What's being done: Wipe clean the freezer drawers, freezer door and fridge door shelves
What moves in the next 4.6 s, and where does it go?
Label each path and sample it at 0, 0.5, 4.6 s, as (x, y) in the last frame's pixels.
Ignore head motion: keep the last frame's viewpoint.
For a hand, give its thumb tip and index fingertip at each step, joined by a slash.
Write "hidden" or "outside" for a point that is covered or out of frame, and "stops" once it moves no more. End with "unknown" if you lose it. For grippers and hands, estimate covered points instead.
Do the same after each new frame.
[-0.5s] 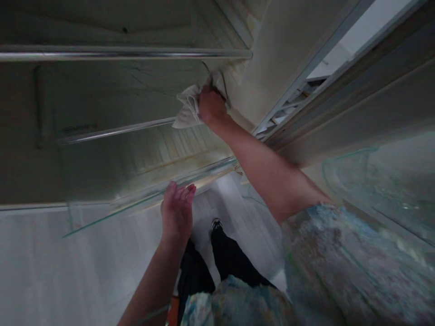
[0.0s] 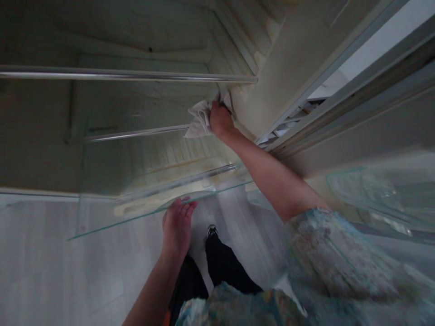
light grey cleaning cloth: (203, 117) (205, 118) (148, 152)
clear glass shelf with green edges: (165, 164) (173, 171) (182, 164)
left hand: (180, 200)/(181, 202) (189, 211)/(191, 212) (107, 224)/(120, 216)
right hand: (216, 108)/(214, 108) (216, 108)/(214, 109) (145, 154)/(142, 155)

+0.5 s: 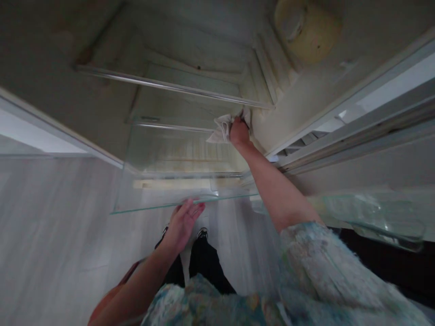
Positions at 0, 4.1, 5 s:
light grey cleaning cloth: (225, 128) (173, 143) (193, 144)
left hand: (191, 199)/(193, 202) (128, 190)/(137, 188) (129, 190)/(135, 191)
right hand: (236, 122)/(235, 122) (170, 145)/(168, 145) unknown

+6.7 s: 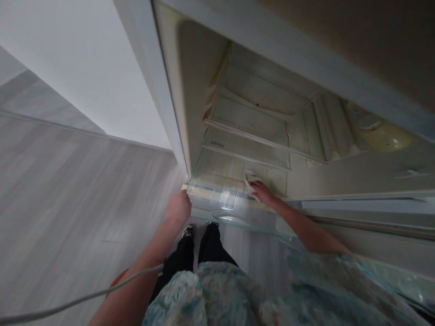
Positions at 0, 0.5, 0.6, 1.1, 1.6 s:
light grey cleaning cloth: (250, 184) (262, 170) (266, 173) (255, 208) (237, 204)
right hand: (253, 194)/(249, 190) (266, 176)/(265, 175) (263, 185)/(265, 184) (251, 222)/(255, 221) (238, 214)/(239, 217)

